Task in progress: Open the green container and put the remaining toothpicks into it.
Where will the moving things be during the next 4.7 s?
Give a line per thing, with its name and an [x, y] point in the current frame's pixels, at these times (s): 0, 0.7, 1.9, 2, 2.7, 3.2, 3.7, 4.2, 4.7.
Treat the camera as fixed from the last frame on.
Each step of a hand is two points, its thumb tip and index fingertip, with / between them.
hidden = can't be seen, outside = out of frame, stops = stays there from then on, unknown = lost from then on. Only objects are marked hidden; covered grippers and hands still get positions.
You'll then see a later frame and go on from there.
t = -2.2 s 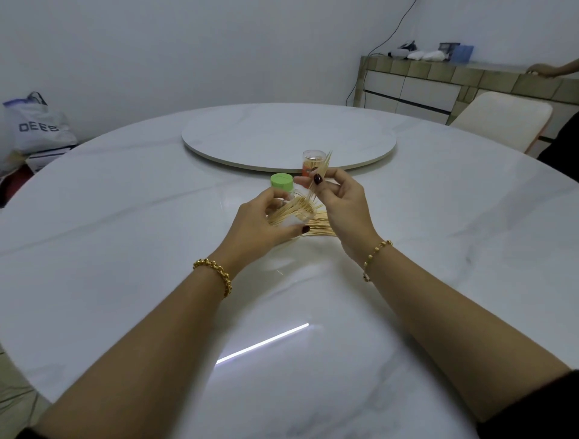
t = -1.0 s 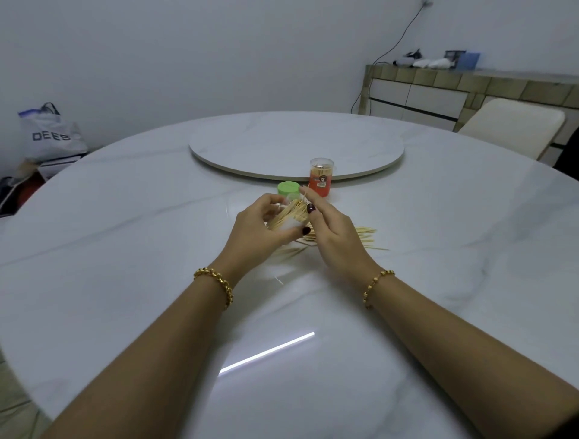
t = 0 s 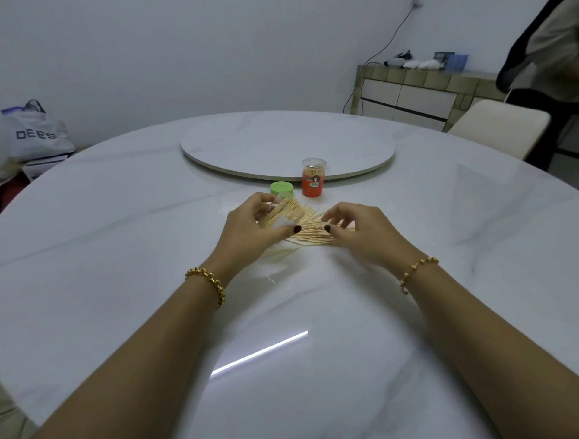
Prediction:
clear plastic toothpick container: [281, 215] [287, 218] [280, 218] [282, 219] [286, 217] [279, 212] [259, 200] [263, 209] [265, 209]
bunch of wooden toothpicks: [317, 234] [317, 234] [315, 198] [316, 195] [307, 186] [286, 206] [289, 222] stops
left hand: [298, 225]/[282, 201] [301, 229]/[284, 204] [296, 228]/[279, 205] [297, 229]/[280, 206] [302, 229]/[287, 204] [296, 223]/[280, 197] [277, 206]/[256, 187] [283, 218]/[266, 197] [282, 221]/[263, 198]
right hand: [329, 226]/[323, 222] [345, 251]/[347, 252] [324, 205]/[318, 210] [323, 201]/[318, 208] [307, 179]/[297, 181] [301, 189]/[284, 182] [296, 202]/[294, 173] [289, 212]/[271, 190] [305, 219]/[300, 205]

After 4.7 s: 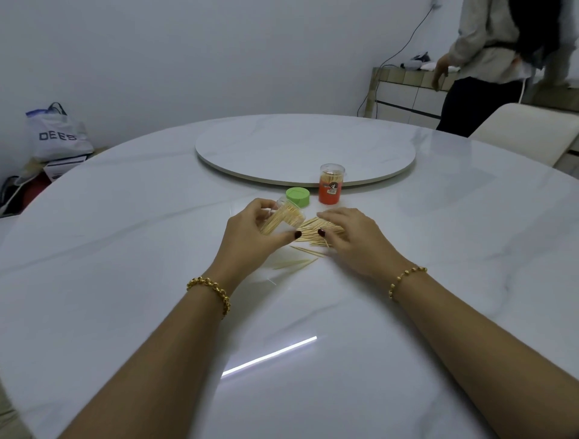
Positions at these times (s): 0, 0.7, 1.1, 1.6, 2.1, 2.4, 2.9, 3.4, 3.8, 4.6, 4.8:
clear plastic toothpick container: [282, 218] [288, 222] [299, 228] [294, 226] [282, 217] [268, 218] [256, 212] [255, 209] [272, 214] [279, 215] [279, 216]
bunch of wooden toothpicks: [315, 232] [334, 218] [322, 199] [300, 221] [313, 235] [313, 235] [329, 234] [337, 232] [316, 234] [321, 239] [323, 240]
left hand: [299, 231]/[280, 206] [305, 237]/[288, 210] [315, 240]/[299, 213] [315, 236]/[300, 212] [298, 230]/[280, 206] [285, 230]/[267, 207] [272, 220]/[252, 199] [273, 217]/[251, 198] [288, 224]/[269, 202] [295, 228]/[276, 203] [295, 227]/[277, 203]
right hand: [323, 229]/[317, 213] [345, 217]/[336, 218] [332, 192]/[323, 189] [309, 208]/[297, 191] [317, 215]/[304, 195] [315, 236]/[306, 221] [281, 250]/[292, 220] [279, 237]/[271, 225] [331, 222]/[332, 208] [325, 255]/[322, 228] [333, 273]/[326, 231]

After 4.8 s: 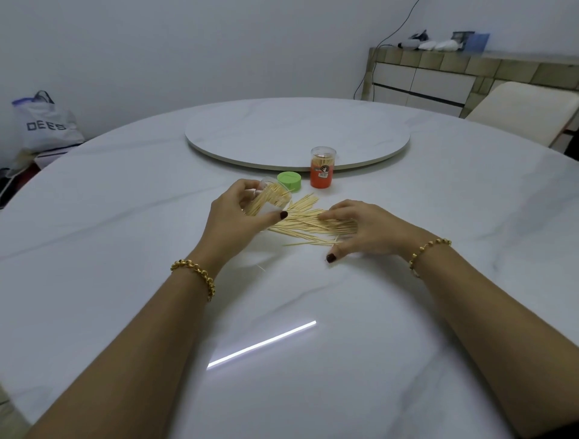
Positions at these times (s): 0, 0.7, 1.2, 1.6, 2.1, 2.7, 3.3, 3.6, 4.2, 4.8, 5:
clear plastic toothpick container: [268, 199] [274, 204] [289, 209] [292, 210] [290, 207] [276, 201] [267, 202] [263, 201] [277, 209] [281, 209] [288, 212]
bunch of wooden toothpicks: [314, 224] [325, 210] [337, 167] [318, 174] [307, 191] [282, 198] [302, 219] [302, 219] [316, 214] [328, 181] [329, 170]
left hand: [284, 211]/[266, 187] [292, 217]/[275, 191] [307, 223]/[290, 193] [310, 223]/[293, 196] [306, 221]/[289, 193] [295, 208]/[276, 185] [284, 214]/[266, 188] [278, 212]/[261, 187] [292, 221]/[277, 194] [296, 222]/[281, 195] [304, 226]/[289, 198]
right hand: [323, 256]/[317, 215] [334, 205]/[331, 212] [334, 163]/[324, 165] [314, 173]/[302, 178] [318, 179]/[314, 160] [300, 202]/[282, 181] [314, 199]/[301, 180] [313, 217]/[312, 208] [323, 213]/[319, 213] [330, 176]/[320, 178] [333, 166]/[321, 166]

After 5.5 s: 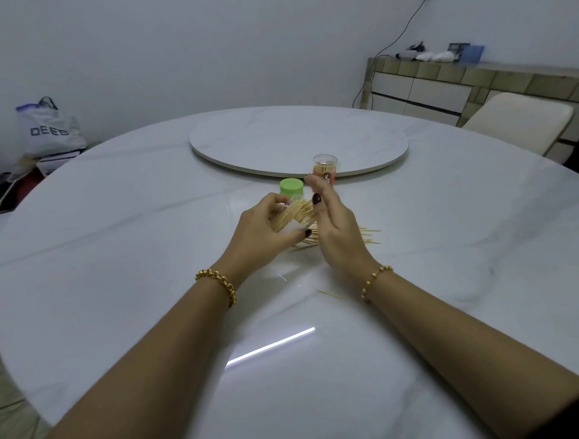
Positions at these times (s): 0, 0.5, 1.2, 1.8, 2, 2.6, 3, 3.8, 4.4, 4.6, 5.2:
clear plastic toothpick container: [292, 215] [293, 219] [289, 219] [282, 215] [279, 214] [286, 215] [292, 218] [282, 213] [257, 205] [232, 198] [225, 196]
bunch of wooden toothpicks: [304, 209] [302, 214] [331, 233] [323, 225] [318, 220] [326, 195] [320, 177] [289, 207] [289, 227] [289, 227] [301, 228]
left hand: [308, 229]/[294, 203] [309, 234]/[296, 208] [306, 233]/[290, 204] [298, 226]/[282, 201] [294, 225]/[278, 201] [304, 228]/[287, 201] [308, 233]/[293, 204] [300, 225]/[285, 201] [275, 213]/[255, 192] [247, 204]/[227, 187] [241, 201]/[218, 185]
right hand: [317, 202]/[307, 177] [316, 209]/[310, 185] [328, 290]/[330, 283] [324, 225]/[323, 216] [323, 214]/[320, 213] [333, 193]/[325, 197] [320, 173]/[312, 178] [302, 203]/[288, 183] [288, 197]/[276, 176] [288, 186]/[275, 177] [253, 205]/[273, 224]

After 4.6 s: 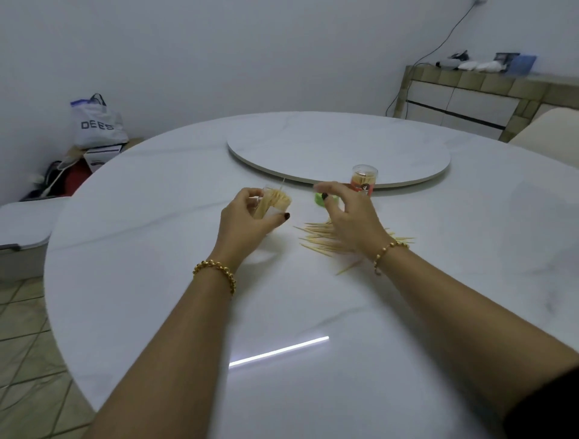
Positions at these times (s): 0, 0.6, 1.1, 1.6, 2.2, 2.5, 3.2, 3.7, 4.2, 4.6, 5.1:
clear plastic toothpick container: [271, 204] [264, 202] [297, 211] [309, 218] [307, 216] [308, 215] [294, 212] [299, 214] [307, 218] [314, 221] [320, 223]
bunch of wooden toothpicks: [326, 237] [338, 239] [347, 240] [367, 240] [331, 244] [331, 244] [331, 244] [337, 238] [358, 238] [362, 234] [383, 200]
left hand: [286, 212]/[267, 193] [280, 208]/[258, 190] [313, 223]/[294, 199] [325, 231]/[308, 204] [324, 230]/[307, 205] [324, 228]/[305, 202] [309, 224]/[293, 201] [315, 226]/[299, 202] [323, 232]/[307, 206] [328, 236]/[315, 210] [334, 238]/[321, 210]
right hand: [327, 196]/[315, 185] [290, 212]/[308, 232] [362, 226]/[350, 230] [381, 232]/[383, 228] [332, 209]/[322, 192] [339, 215]/[325, 205] [329, 229]/[329, 222] [346, 223]/[338, 235] [372, 230]/[361, 230] [370, 228]/[361, 230] [380, 194]/[370, 195]

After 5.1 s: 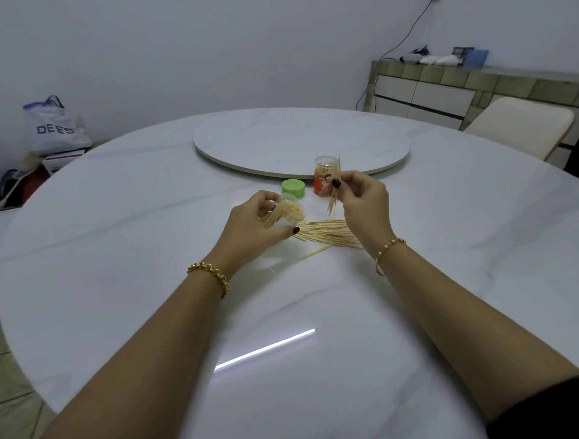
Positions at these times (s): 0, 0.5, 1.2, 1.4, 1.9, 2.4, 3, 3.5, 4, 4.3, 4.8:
clear plastic toothpick container: [282, 213] [288, 214] [284, 213] [274, 209] [278, 210] [276, 211] [277, 211] [282, 212] [288, 214] [285, 210] [298, 217]
bunch of wooden toothpicks: [335, 186] [309, 189] [293, 209] [281, 204] [285, 204] [307, 232] [311, 223] [328, 194] [317, 183] [304, 193] [311, 209]
left hand: [296, 227]/[283, 200] [302, 228]/[288, 202] [300, 225]/[286, 201] [293, 216]/[279, 198] [294, 222]/[277, 198] [291, 224]/[275, 199] [291, 224]/[274, 200] [296, 227]/[281, 201] [303, 229]/[288, 202] [300, 224]/[286, 198] [315, 232]/[301, 204]
right hand: [338, 182]/[328, 183] [310, 183]/[303, 180] [301, 196]/[294, 181] [287, 204]/[280, 185] [302, 200]/[289, 181] [315, 225]/[311, 225] [322, 220]/[316, 221] [329, 183]/[320, 185] [320, 174]/[312, 173] [309, 195]/[307, 184] [327, 186]/[313, 167]

